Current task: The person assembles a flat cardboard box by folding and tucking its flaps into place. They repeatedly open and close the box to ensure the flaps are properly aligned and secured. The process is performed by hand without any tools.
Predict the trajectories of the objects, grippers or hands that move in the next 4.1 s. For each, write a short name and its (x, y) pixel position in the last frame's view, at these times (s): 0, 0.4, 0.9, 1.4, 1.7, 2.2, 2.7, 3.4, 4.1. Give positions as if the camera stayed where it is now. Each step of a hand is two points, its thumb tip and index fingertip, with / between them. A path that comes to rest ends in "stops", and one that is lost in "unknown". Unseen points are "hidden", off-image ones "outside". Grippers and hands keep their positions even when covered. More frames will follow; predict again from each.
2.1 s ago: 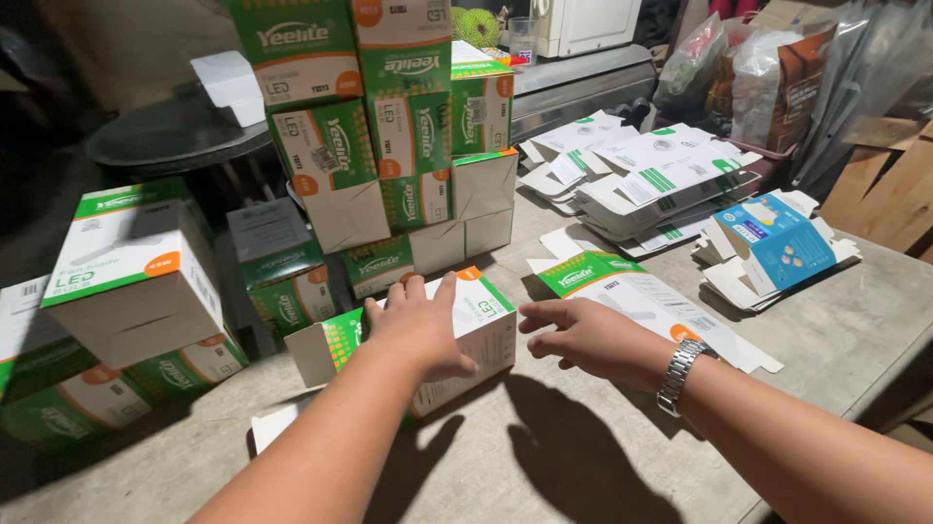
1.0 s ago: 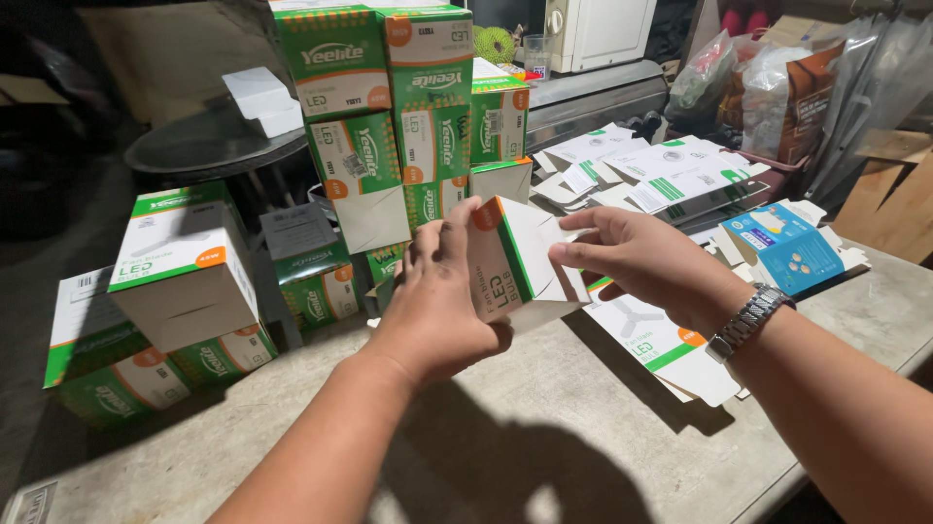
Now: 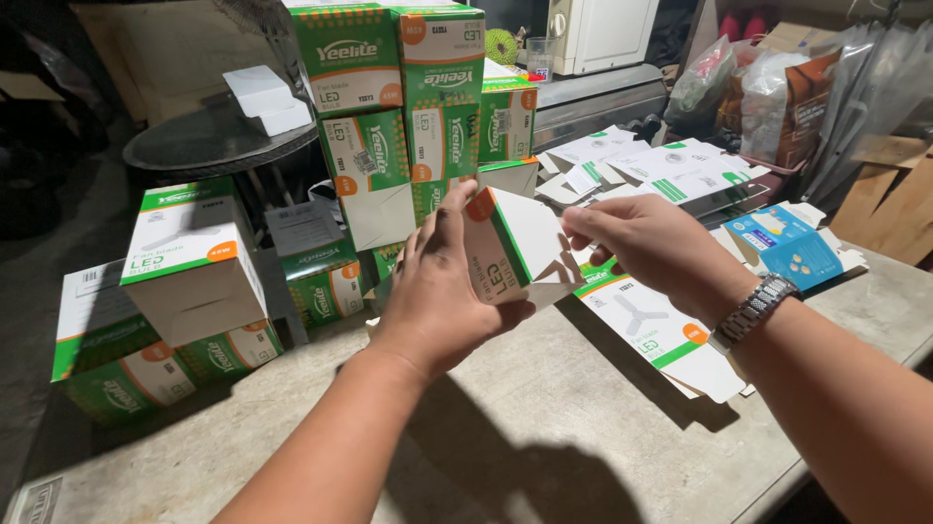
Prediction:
green and white LED bulb box: (481, 262) (464, 263) (447, 274) (452, 268) (443, 263) (432, 262) (445, 284) (455, 296) (464, 303)
left hand: (532, 311)/(470, 178) (528, 304)/(476, 204) (526, 309)/(461, 199) (521, 308)/(467, 207) (514, 292)/(454, 201) (504, 287)/(439, 203) (519, 325)/(465, 218) (513, 334)/(471, 233) (529, 362)/(502, 251)
right hand: (573, 218)/(570, 249) (582, 186)/(553, 198) (504, 263)/(482, 240) (549, 279)/(535, 248) (548, 259)/(555, 241) (530, 308)/(541, 294) (526, 265)/(534, 228) (579, 268)/(581, 257) (558, 241)/(540, 241)

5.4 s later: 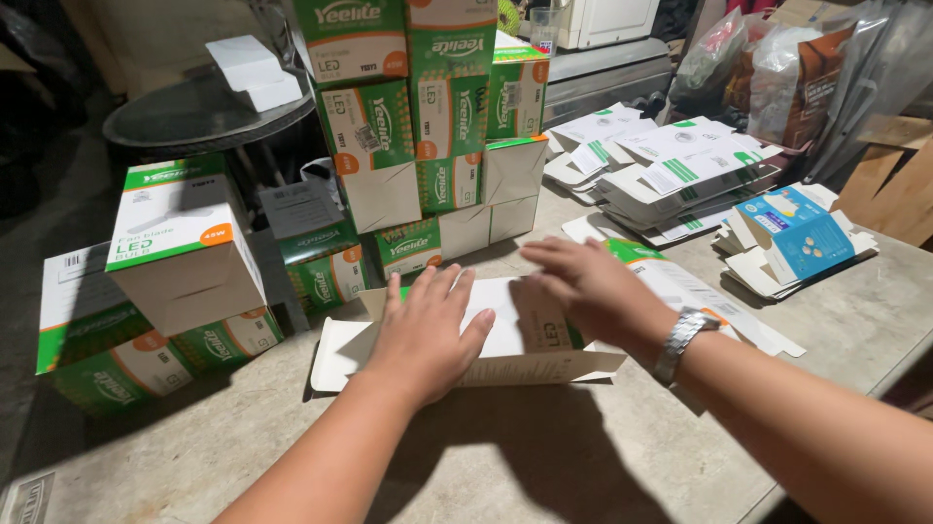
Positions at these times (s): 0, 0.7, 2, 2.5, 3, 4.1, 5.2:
green and white LED bulb box: (478, 335) (476, 325) (477, 376) (479, 377) stops
left hand: (488, 315)/(465, 268) (484, 286)/(472, 251) (487, 363)/(477, 320) (387, 368)/(376, 330) (432, 354)/(426, 319) (478, 366)/(472, 328) (476, 369)/(469, 332)
right hand: (537, 279)/(524, 255) (498, 299)/(495, 259) (495, 355)/(497, 318) (516, 352)/(519, 312) (468, 368)/(466, 324) (489, 378)/(484, 336) (504, 383)/(499, 342)

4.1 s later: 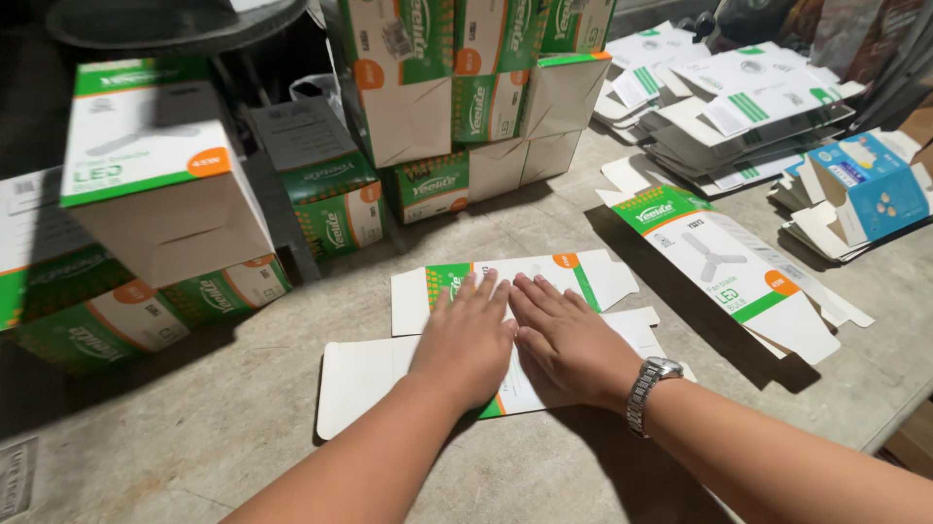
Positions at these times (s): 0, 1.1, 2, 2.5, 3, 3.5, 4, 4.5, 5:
green and white LED bulb box: (510, 335) (515, 340) (516, 336) (523, 338) (520, 335) (513, 327) (505, 303) (510, 305) (505, 312)
left hand: (513, 323)/(504, 279) (511, 326)/(501, 285) (518, 322)/(507, 276) (497, 323)/(438, 267) (420, 324)/(401, 307) (411, 322)/(402, 315) (389, 271)/(392, 281) (450, 286)/(408, 270) (437, 314)/(392, 240)
right hand: (523, 336)/(516, 289) (542, 342)/(534, 296) (530, 338)/(518, 294) (568, 312)/(577, 268) (617, 319)/(631, 295) (628, 310)/(630, 311) (642, 351)/(622, 296) (644, 299)/(634, 250) (619, 304)/(620, 252)

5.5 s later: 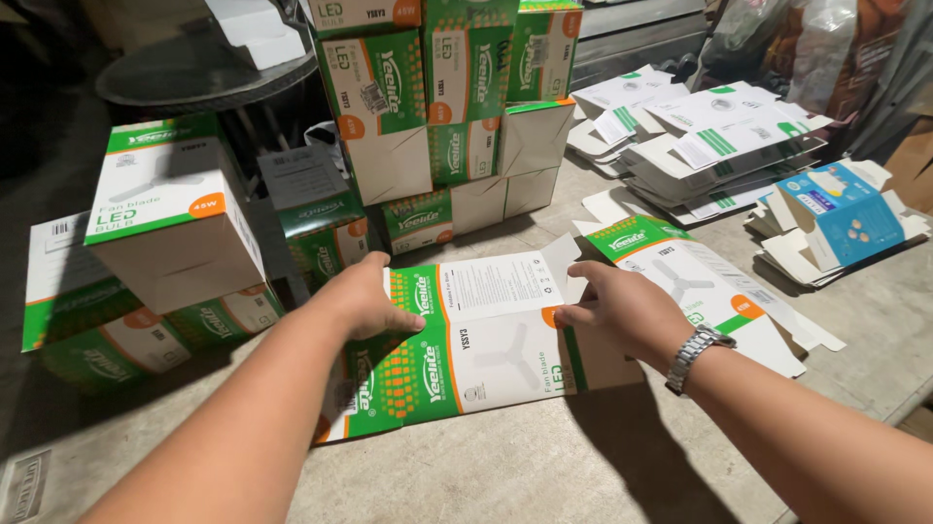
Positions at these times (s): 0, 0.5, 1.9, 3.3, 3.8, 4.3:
green and white LED bulb box: (478, 332) (480, 338) (471, 346) stops
left hand: (419, 331)/(379, 256) (432, 319)/(408, 262) (424, 334)/(406, 300) (480, 346)/(476, 308) (468, 349)/(453, 305) (403, 343)/(384, 306)
right hand: (553, 317)/(575, 276) (548, 329)/(516, 292) (498, 324)/(505, 288) (524, 311)/(526, 276) (521, 325)/(518, 289) (520, 321)/(521, 279)

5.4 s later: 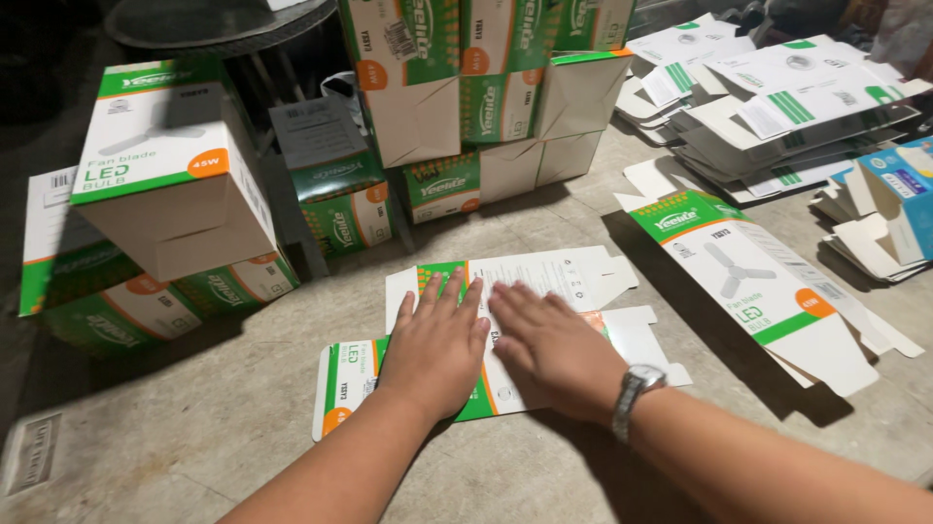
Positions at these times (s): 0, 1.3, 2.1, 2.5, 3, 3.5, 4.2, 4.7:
green and white LED bulb box: (503, 335) (502, 328) (515, 338) (510, 342) (520, 334) (527, 346) (546, 316) (533, 341)
left hand: (482, 323)/(475, 280) (514, 303)/(500, 264) (498, 323)/(488, 280) (465, 327)/(459, 282) (417, 319)/(397, 280) (505, 422)/(470, 288) (495, 403)/(506, 271) (505, 390)/(507, 274)
right hand: (504, 348)/(496, 299) (527, 312)/(520, 267) (509, 348)/(503, 295) (532, 345)/(533, 294) (596, 320)/(600, 278) (647, 331)/(676, 280) (701, 296)/(671, 262) (664, 328)/(644, 259)

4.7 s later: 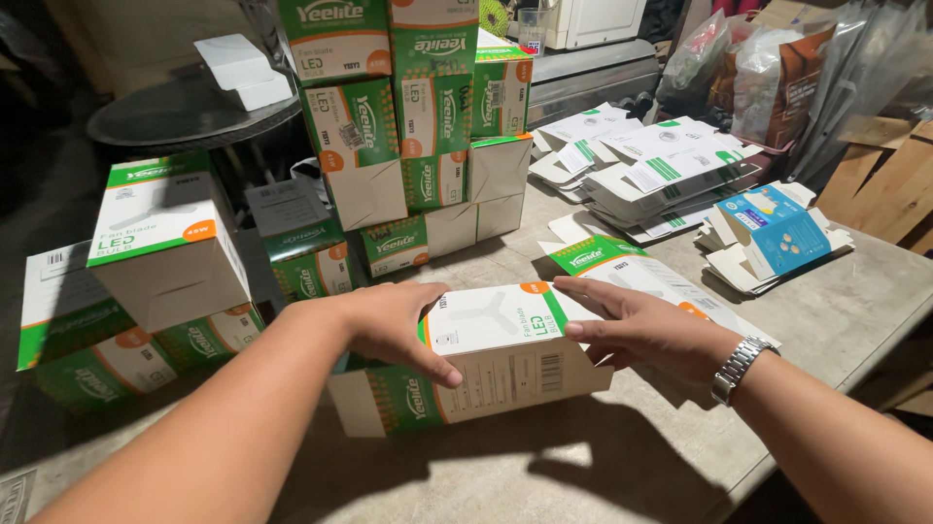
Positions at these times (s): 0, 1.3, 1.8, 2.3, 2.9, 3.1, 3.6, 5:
green and white LED bulb box: (474, 354) (463, 377) (459, 377) (462, 376) (472, 377) stops
left hand: (450, 389)/(452, 305) (458, 387)/(446, 324) (440, 351)/(425, 312) (433, 346)/(414, 315) (417, 357)/(407, 324) (456, 351)/(445, 317) (401, 361)/(393, 328) (403, 357)/(401, 319)
right hand: (564, 328)/(557, 284) (519, 344)/(510, 276) (478, 353)/(478, 316) (476, 355)/(473, 314) (516, 342)/(514, 303) (475, 366)/(470, 328) (517, 347)/(514, 307) (531, 351)/(531, 314)

